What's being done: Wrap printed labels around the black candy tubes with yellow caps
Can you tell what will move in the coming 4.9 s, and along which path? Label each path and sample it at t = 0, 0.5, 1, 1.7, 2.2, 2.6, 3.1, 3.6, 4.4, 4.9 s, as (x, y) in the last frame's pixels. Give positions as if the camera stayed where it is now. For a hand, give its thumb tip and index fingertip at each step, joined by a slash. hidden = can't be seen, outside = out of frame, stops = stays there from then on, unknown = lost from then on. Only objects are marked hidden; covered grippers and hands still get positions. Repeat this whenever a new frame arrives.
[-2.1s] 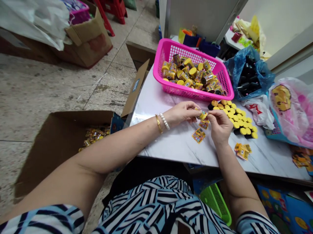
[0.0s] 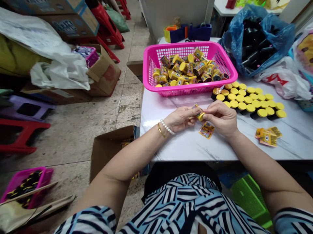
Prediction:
yellow-capped black tube with printed label: (200, 114) (199, 115) (198, 114) (199, 112) (182, 75) hidden hidden hidden hidden hidden
black candy tube with yellow cap: (220, 99) (220, 99) (220, 99) (220, 99) (225, 107) (220, 111) (217, 113) (217, 113) hidden hidden
yellow printed label sleeve: hidden hidden hidden hidden (211, 116) (211, 116) (209, 116) (201, 119) (205, 108) (202, 108)
left hand: (203, 108)/(201, 116) (203, 103)/(200, 114) (203, 105)/(201, 116) (201, 104)/(198, 110) (185, 68)/(183, 69) (211, 129)/(211, 123) (200, 124)/(205, 116) (197, 118)/(199, 119) (196, 107)/(190, 105) (201, 110)/(198, 109)
right hand: (203, 117)/(205, 113) (200, 117)/(202, 111) (200, 116)/(201, 108) (199, 116)/(197, 109) (223, 108)/(228, 103) (218, 112)/(221, 107) (214, 112)/(219, 104) (223, 103)/(222, 106) (207, 108)/(207, 114) (204, 112)/(204, 115)

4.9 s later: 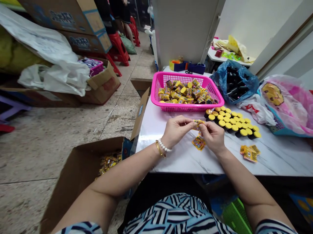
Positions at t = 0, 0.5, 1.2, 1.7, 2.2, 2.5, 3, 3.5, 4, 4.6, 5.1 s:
black candy tube with yellow cap: hidden hidden (209, 121) (204, 122) (202, 125) (205, 122) (197, 125) (195, 125) (197, 126) (189, 108) hidden
yellow printed label sleeve: (199, 124) (196, 124) (193, 122) (193, 121) (194, 123) (200, 121) (194, 124) (193, 125) (195, 126) (188, 108) hidden
left hand: (198, 125)/(196, 124) (200, 127)/(195, 126) (193, 120)/(191, 120) (192, 120)/(191, 120) (195, 120)/(192, 122) (198, 124)/(195, 113) (199, 126)/(199, 121) (200, 130)/(198, 123) (199, 121)/(197, 127) (197, 103)/(189, 109) (203, 134)/(204, 132)
right hand: (200, 127)/(199, 130) (198, 126)/(197, 130) (212, 125)/(212, 114) (207, 126)/(209, 119) (203, 129)/(206, 123) (207, 128)/(211, 119) (200, 131)/(202, 125) (197, 130)/(199, 125) (202, 129)/(201, 124) (209, 121)/(208, 120) (216, 118)/(213, 121)

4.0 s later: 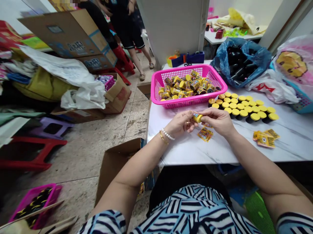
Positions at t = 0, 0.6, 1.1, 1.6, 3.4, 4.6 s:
black candy tube with yellow cap: (197, 118) (187, 100) hidden hidden hidden hidden
yellow printed label sleeve: (195, 118) (186, 100) hidden hidden hidden hidden
black candy tube with yellow cap: hidden hidden hidden (216, 107) (214, 111) (207, 115)
yellow printed label sleeve: (209, 122) (209, 122) (210, 122) (206, 113) (194, 111) (195, 111)
left hand: (195, 112)/(197, 118) (192, 94)/(187, 102) (208, 124)/(208, 123) (202, 113)/(202, 114) (194, 112)/(193, 113) (196, 112)/(195, 112)
right hand: (202, 120)/(200, 114) (210, 110)/(208, 109) (217, 106)/(215, 110) (209, 108)/(211, 120) (210, 110)/(211, 108) (198, 115)/(199, 118)

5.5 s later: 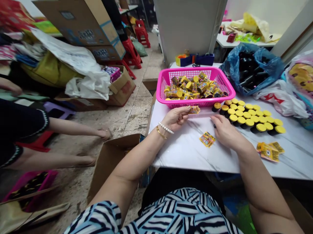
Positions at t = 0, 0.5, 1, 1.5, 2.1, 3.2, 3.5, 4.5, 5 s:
black candy tube with yellow cap: (215, 124) (208, 112) (206, 118) (208, 119) (205, 118) (201, 119) (197, 121) hidden hidden
yellow printed label sleeve: (195, 110) (198, 113) (197, 116) (199, 117) (199, 116) (194, 116) (195, 121) hidden hidden
left hand: (192, 108)/(194, 109) (197, 112)/(196, 111) (196, 110)/(197, 113) (199, 114)/(199, 116) (197, 113)/(196, 116) (199, 119)/(201, 115) (201, 126)/(201, 117) unknown
right hand: (217, 126)/(210, 117) (212, 113)/(210, 108) (204, 122)/(207, 113) (205, 123)/(207, 110) (205, 123)/(206, 115) (206, 125)/(205, 116) (204, 126)/(204, 116) unknown

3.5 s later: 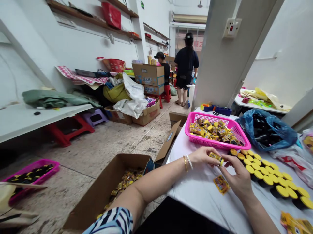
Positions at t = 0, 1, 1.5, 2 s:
black candy tube with yellow cap: (217, 159) hidden hidden (220, 165)
yellow printed label sleeve: (215, 158) hidden hidden (219, 165)

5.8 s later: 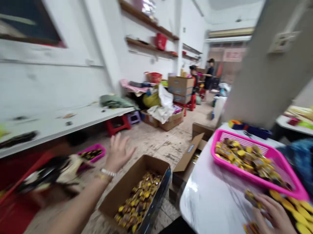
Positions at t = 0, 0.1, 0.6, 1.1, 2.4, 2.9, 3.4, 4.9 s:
black candy tube with yellow cap: (254, 200) (258, 200) (261, 185) (252, 193) (240, 146) hidden hidden hidden
yellow printed label sleeve: (253, 198) (256, 198) (260, 184) (250, 192) (239, 146) hidden hidden hidden
left hand: (139, 142)/(132, 135) (164, 153)/(163, 146) (266, 195)/(264, 185) (255, 196)/(248, 189) (241, 149)/(241, 141) (249, 173)/(250, 162) unknown
right hand: (254, 205)/(254, 196) (261, 206)/(260, 196) (266, 193)/(268, 186) (260, 199)/(253, 190) (279, 198)/(287, 206) (277, 197)/(283, 201) (279, 198)/(280, 200) unknown

